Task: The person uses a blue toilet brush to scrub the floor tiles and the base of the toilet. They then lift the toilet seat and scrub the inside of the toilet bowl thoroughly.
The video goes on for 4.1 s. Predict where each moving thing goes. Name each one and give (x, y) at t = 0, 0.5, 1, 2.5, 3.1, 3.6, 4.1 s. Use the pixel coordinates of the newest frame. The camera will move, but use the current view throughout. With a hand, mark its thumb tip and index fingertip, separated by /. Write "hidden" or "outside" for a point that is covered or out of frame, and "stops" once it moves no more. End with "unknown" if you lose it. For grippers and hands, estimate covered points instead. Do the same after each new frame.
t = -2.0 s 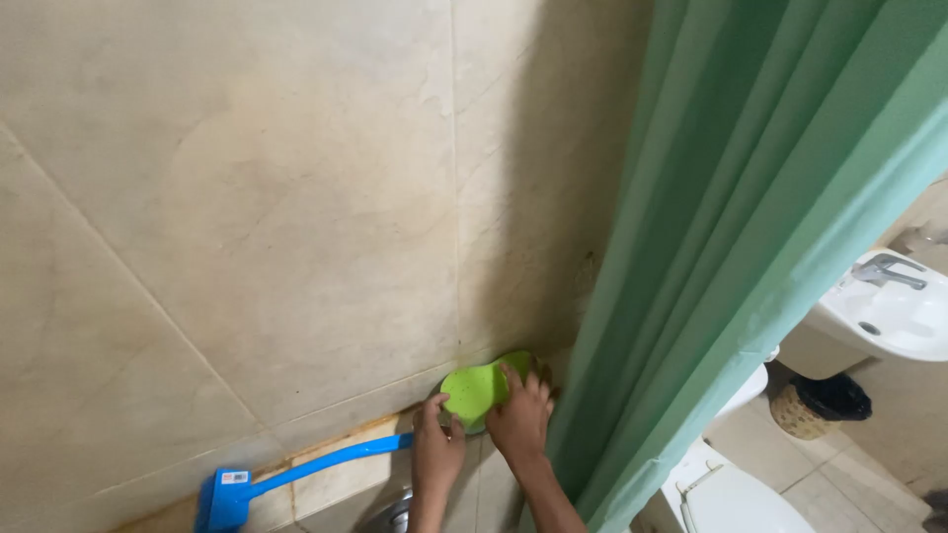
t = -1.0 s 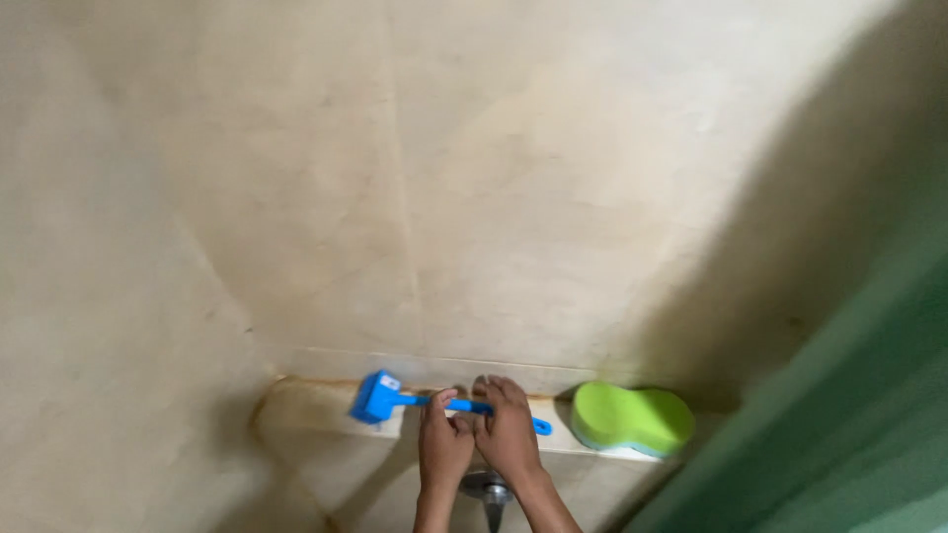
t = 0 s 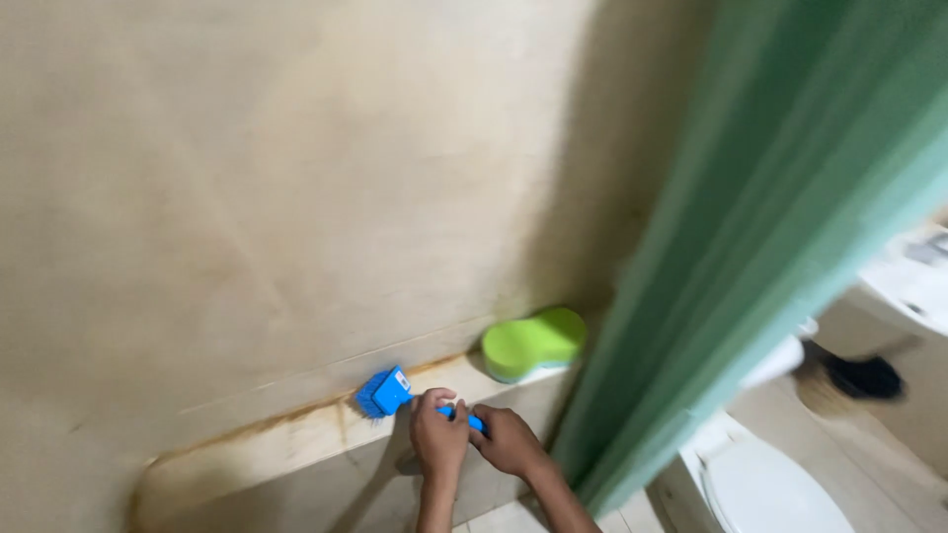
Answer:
blue toilet brush: (427, 407) (454, 430) (522, 504) outside outside outside outside
left hand: (460, 401)/(449, 396) (445, 403)/(460, 416) (490, 471)/(510, 488) (564, 522)/(591, 527) outside outside outside
right hand: (467, 431)/(475, 427) (484, 478)/(493, 480) outside outside outside outside outside

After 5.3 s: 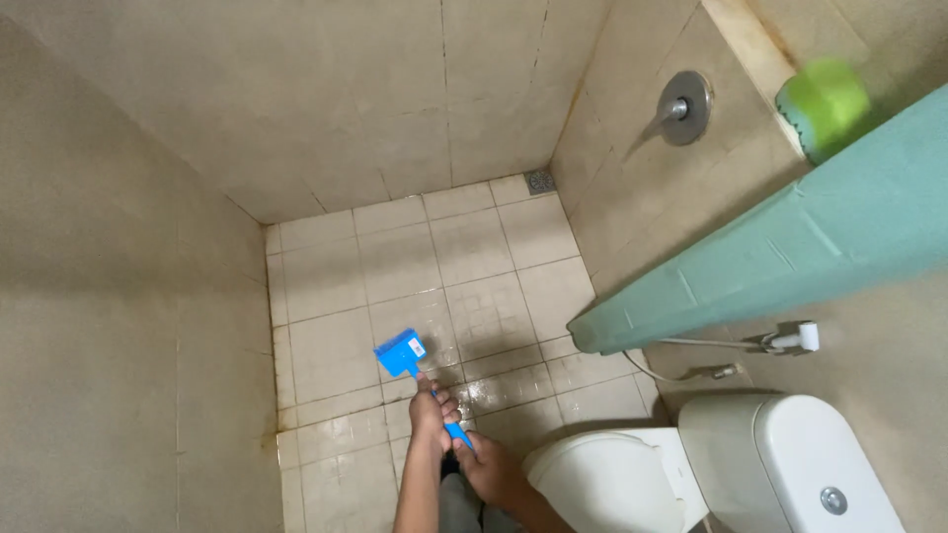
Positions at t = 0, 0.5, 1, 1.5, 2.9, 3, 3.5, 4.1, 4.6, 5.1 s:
blue toilet brush: (434, 397) (480, 415) (511, 434) (599, 511) (580, 499) (577, 497) (588, 475) (562, 481) (613, 472) (601, 474)
left hand: (419, 373)/(436, 388) (475, 391)/(484, 405) (498, 407)/(511, 427) (572, 474)/(589, 490) (582, 500)/(589, 501) (578, 499)/(585, 500) (590, 475)/(598, 479) (561, 483)/(568, 484) (616, 471)/(623, 477) (532, 496)/(527, 494)
right hand: (456, 444)/(458, 451) (498, 461)/(500, 473) (533, 488)/(533, 495) outside (599, 522)/outside (595, 524)/outside (601, 498)/(604, 512) (573, 497)/(573, 510) (625, 492)/(629, 516) (609, 491)/(615, 514)

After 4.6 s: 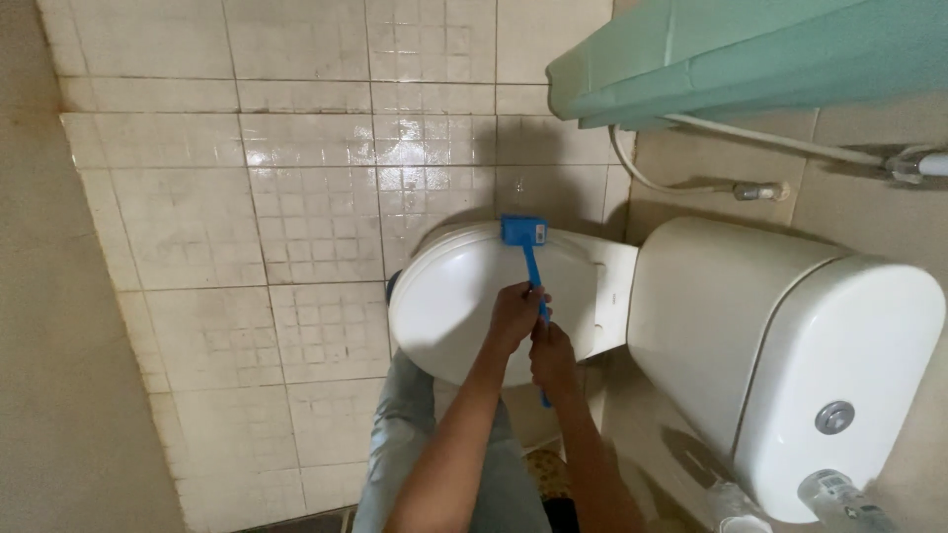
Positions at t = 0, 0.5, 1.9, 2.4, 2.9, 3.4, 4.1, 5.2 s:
blue toilet brush: (536, 289) (519, 288) (370, 290) (357, 283) (350, 268) (487, 265) (941, 459) (902, 416)
left hand: (540, 288)/(547, 297) (417, 288)/(412, 283) (393, 297)/(397, 302) (383, 288)/(387, 293) (377, 271)/(379, 268) (497, 270)/(497, 259) (846, 419)/(833, 393) (814, 412)/(809, 383)
right hand: (542, 317)/(535, 344) (519, 312)/(517, 338) (395, 322)/(404, 323) (381, 319)/(393, 318) (375, 306)/(387, 301) (491, 325)/(501, 323) (831, 500)/(836, 481) (788, 438)/(832, 424)

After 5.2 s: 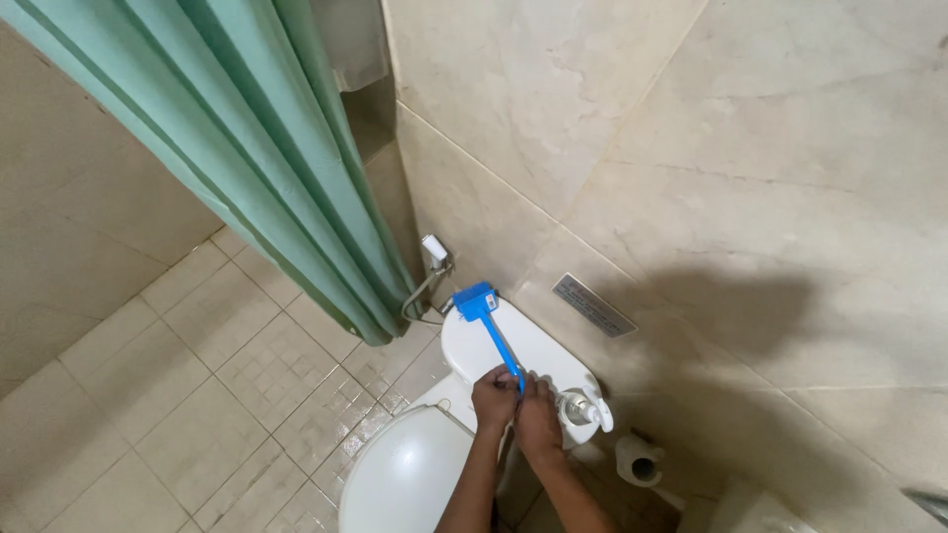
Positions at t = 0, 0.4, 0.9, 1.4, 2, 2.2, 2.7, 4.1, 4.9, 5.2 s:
white toilet lid: (410, 477) (410, 477) (410, 477) (410, 477) (410, 477) (408, 482) (408, 480) (408, 511) (475, 456) (478, 429)
left hand: (513, 379)/(506, 368) (468, 388)/(457, 379) outside outside outside outside outside outside (446, 450)/(448, 441) (471, 438)/(468, 425)
right hand: (521, 401)/(530, 373) (479, 397)/(487, 360) (339, 522)/(326, 486) outside (353, 522)/(338, 513) (355, 520)/(338, 511) (351, 518)/(340, 511) (358, 505)/(345, 508) (426, 421)/(432, 420) (462, 398)/(462, 394)

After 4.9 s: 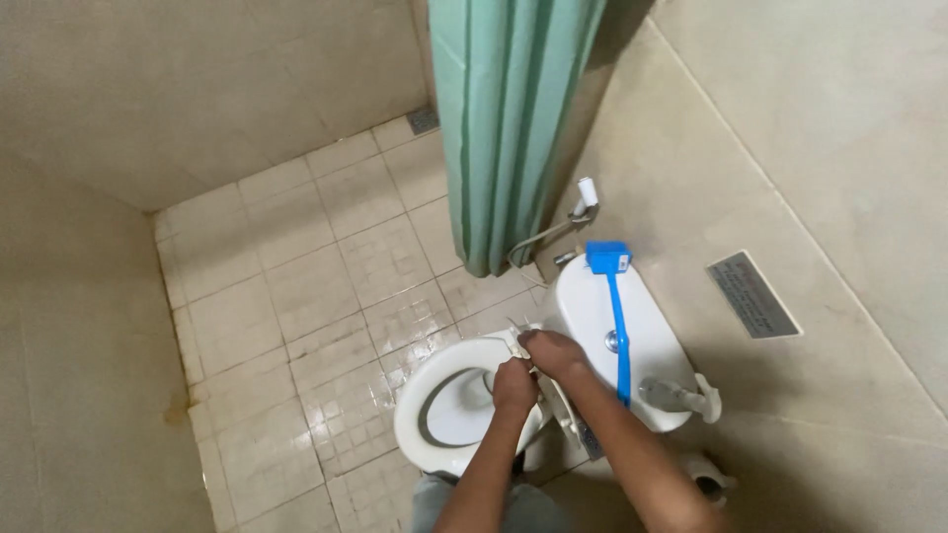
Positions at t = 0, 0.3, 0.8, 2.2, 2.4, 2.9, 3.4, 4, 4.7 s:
blue toilet brush: (619, 317) (619, 317) (619, 317) (618, 319) (617, 318) (579, 290) (420, 333) (414, 349) (418, 383)
white toilet lid: (554, 394) (562, 374) (557, 371) stops
left hand: (532, 376)/(536, 370) (557, 377)/(557, 366) (530, 368)/(530, 355) (533, 369)/(527, 342) (510, 370)/(502, 345) (484, 362)/(476, 343) (425, 335)/(425, 333) (428, 339)/(423, 351) (433, 379)/(426, 384)
right hand: (524, 345)/(527, 347) (560, 342)/(559, 339) (546, 340)/(545, 323) (618, 359)/(632, 334) (620, 356)/(633, 340) (577, 310)/(591, 297) (440, 363)/(445, 337) (434, 381)/(434, 350) (438, 415)/(440, 388)

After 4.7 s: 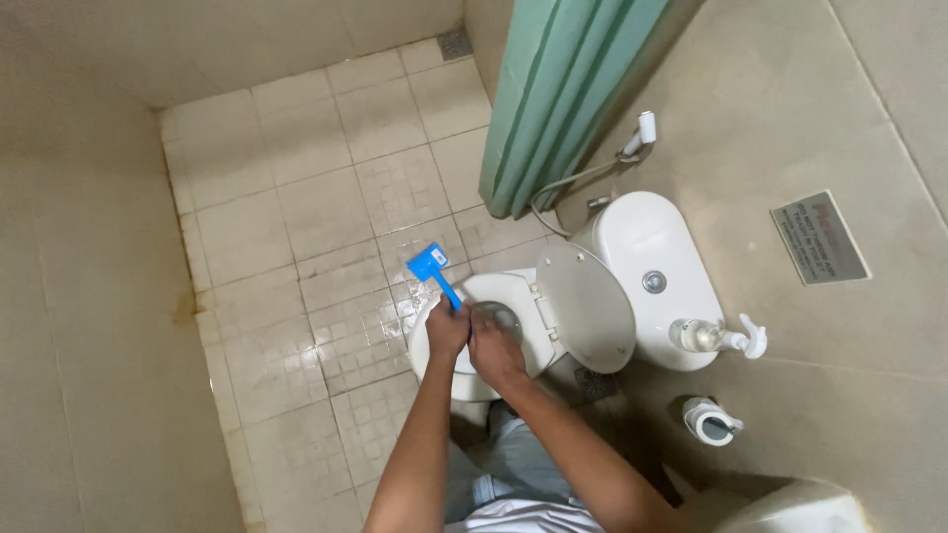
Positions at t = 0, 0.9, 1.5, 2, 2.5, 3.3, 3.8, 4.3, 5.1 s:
blue toilet brush: (455, 302) (463, 338) (467, 359) (453, 379) (459, 365) (464, 351) (464, 369) (465, 347) (453, 366)
left hand: (468, 301)/(457, 306) (472, 343)/(460, 331) (475, 369)/(465, 357) (461, 384)/(456, 387) (467, 370)/(458, 372) (472, 357)/(463, 360) (472, 376)/(465, 378) (472, 353)/(464, 354) (462, 373)/(455, 375)
right hand: (472, 334)/(476, 310) (469, 374)/(478, 347) (468, 393)/(480, 370) (457, 401)/(463, 381) (460, 391)/(467, 381) (465, 371)/(474, 351) (463, 392)/(471, 380) (461, 364)/(472, 345) (458, 393)/(461, 387)

